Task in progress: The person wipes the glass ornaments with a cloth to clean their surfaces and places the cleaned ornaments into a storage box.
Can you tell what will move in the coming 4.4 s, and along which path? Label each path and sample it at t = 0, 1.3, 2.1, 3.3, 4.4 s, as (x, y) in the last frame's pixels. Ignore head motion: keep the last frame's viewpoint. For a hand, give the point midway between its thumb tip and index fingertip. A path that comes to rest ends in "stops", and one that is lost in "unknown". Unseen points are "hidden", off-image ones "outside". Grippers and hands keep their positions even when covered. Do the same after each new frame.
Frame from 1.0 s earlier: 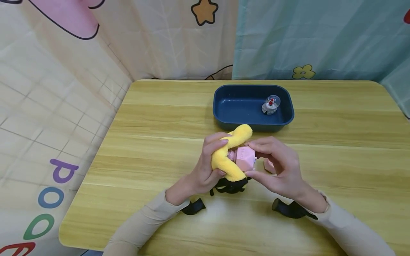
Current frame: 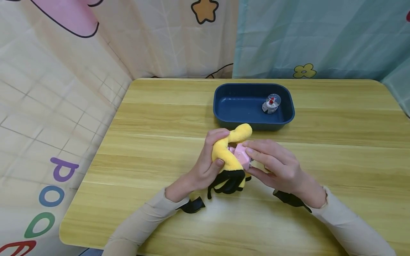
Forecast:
right hand: (245, 163) (245, 154) (245, 152) (246, 166) (245, 162)

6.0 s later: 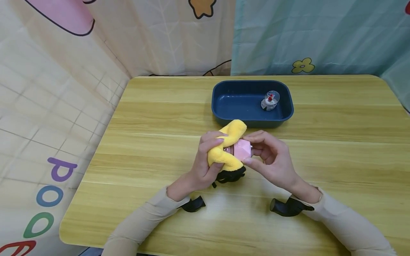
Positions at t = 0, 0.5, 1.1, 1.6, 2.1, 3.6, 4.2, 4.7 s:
left hand: (222, 151) (221, 151) (217, 149) (217, 140) (218, 138) (223, 150) (228, 157) (229, 159)
right hand: (242, 150) (243, 155) (243, 164) (242, 168) (240, 164) (247, 156) (245, 150) (246, 149)

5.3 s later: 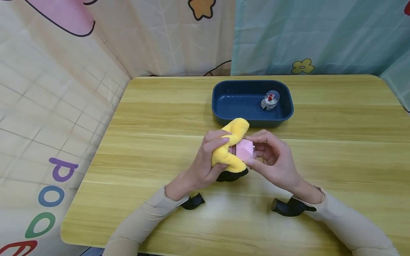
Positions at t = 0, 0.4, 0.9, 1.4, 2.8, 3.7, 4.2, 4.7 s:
left hand: (226, 153) (224, 148) (220, 136) (218, 136) (229, 142) (224, 143) (232, 154) (235, 160)
right hand: (244, 152) (246, 157) (241, 162) (239, 157) (243, 148) stops

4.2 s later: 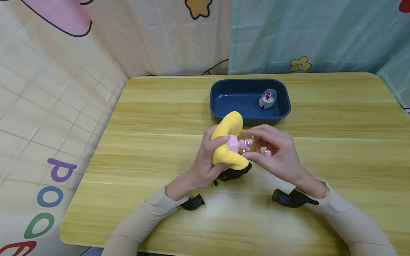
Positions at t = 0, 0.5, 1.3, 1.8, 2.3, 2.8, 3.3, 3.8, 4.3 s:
yellow cloth with black trim: (226, 146) (229, 148) (230, 148) (227, 150) (226, 155) (228, 155) (227, 154) (226, 151) (225, 150)
left hand: (229, 151) (233, 157) (233, 159) (232, 156) (227, 152) (225, 144) (226, 148) (226, 152) (228, 155)
right hand: (242, 145) (244, 145) (244, 146) (243, 151) (244, 156) (241, 159) (244, 156) (244, 153) (242, 147)

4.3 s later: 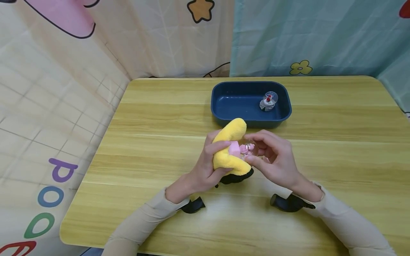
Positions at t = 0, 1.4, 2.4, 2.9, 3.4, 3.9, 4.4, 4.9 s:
left hand: (229, 156) (228, 152) (225, 146) (227, 148) (229, 154) (233, 161) (233, 160) (231, 158)
right hand: (243, 148) (243, 150) (244, 157) (247, 156) (248, 153) (249, 149) (249, 148) (248, 155)

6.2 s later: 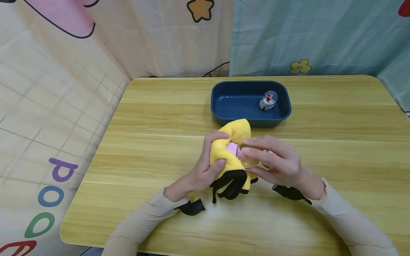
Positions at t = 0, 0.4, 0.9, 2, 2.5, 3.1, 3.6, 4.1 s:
left hand: (225, 148) (227, 148) (232, 153) (236, 160) (233, 161) (231, 154) (228, 149) (227, 144)
right hand: (245, 164) (247, 159) (248, 153) (247, 147) (246, 148) (246, 154) (245, 161) (241, 162)

